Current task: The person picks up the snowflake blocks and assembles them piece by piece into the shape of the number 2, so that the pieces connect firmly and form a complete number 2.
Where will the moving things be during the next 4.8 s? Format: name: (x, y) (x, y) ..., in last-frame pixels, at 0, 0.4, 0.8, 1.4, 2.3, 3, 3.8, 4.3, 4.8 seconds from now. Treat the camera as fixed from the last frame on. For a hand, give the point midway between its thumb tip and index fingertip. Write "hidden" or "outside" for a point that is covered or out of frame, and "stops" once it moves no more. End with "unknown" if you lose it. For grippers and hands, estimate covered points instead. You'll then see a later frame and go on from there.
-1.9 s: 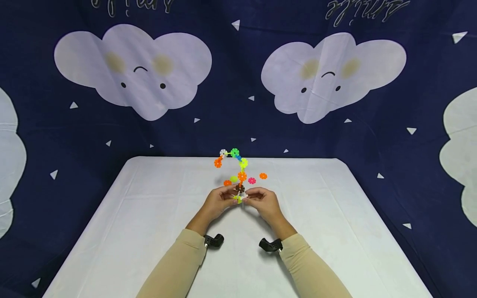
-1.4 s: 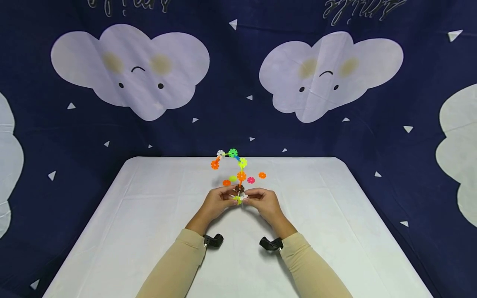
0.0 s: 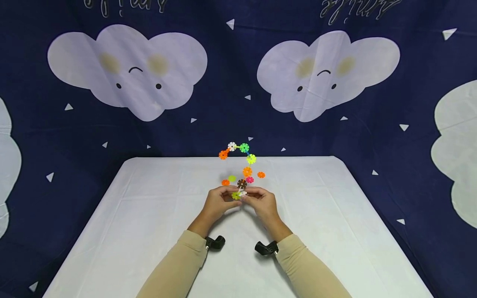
orange snowflake block: (261, 175) (261, 175) (261, 175) (261, 175) (256, 175) (258, 178) (245, 190) stops
right hand: (244, 194) (241, 196) (243, 195) (261, 183) (257, 177) (259, 179) (248, 192) stops

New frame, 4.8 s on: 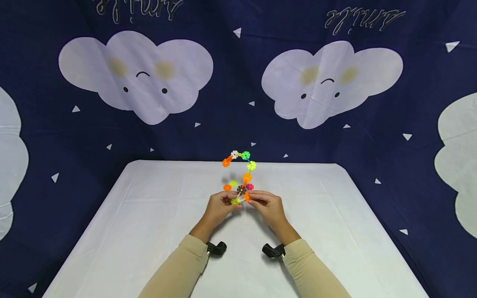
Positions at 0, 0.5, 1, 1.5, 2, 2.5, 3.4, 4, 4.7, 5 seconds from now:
multicolored snowflake block assembly: (246, 177) (246, 177) (244, 177) (244, 177) (239, 179) (237, 180) (238, 180) (243, 177) stops

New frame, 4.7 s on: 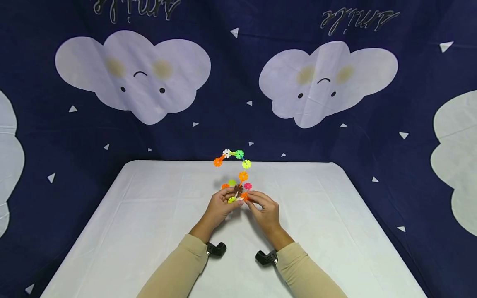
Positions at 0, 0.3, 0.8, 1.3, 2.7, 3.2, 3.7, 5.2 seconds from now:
pink snowflake block: (247, 186) (247, 186) (247, 186) (247, 186) (251, 193) (252, 190) (251, 191) (249, 196)
right hand: (248, 198) (247, 199) (252, 196) (252, 188) (253, 193) (255, 192) (253, 192) (250, 198)

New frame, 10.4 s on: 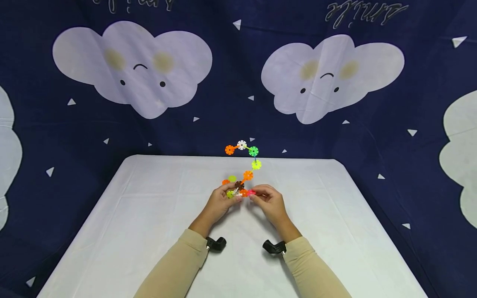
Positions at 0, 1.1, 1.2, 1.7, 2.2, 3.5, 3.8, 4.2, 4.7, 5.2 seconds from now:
multicolored snowflake block assembly: (247, 175) (227, 165) (223, 163) (215, 162) (220, 163) (234, 170) (235, 170) (235, 170) (234, 169) (238, 172)
orange snowflake block: (244, 193) (230, 181) (227, 180) (219, 177) (222, 179) (232, 187) stops
pink snowflake block: (251, 193) (236, 178) (233, 176) (225, 174) (228, 176) (238, 186) stops
yellow-green snowflake block: (233, 178) (233, 178) (233, 178) (233, 178) (235, 184) (247, 183) stops
left hand: (241, 190) (227, 181) (224, 180) (216, 177) (220, 179) (230, 185) stops
right hand: (252, 194) (242, 190) (237, 189) (232, 177) (234, 185) (250, 183) (249, 183) (247, 185) stops

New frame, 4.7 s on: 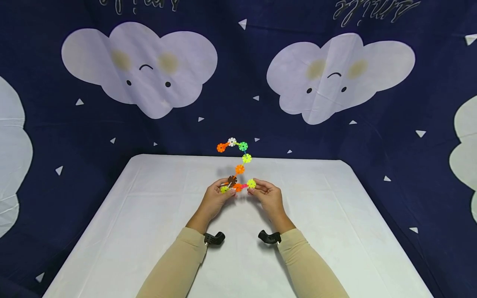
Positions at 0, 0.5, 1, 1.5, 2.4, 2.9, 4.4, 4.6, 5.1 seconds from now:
right hand: (253, 185) (252, 187) (251, 187) (251, 188) (247, 192) (229, 191) (254, 190) (259, 187) (261, 186)

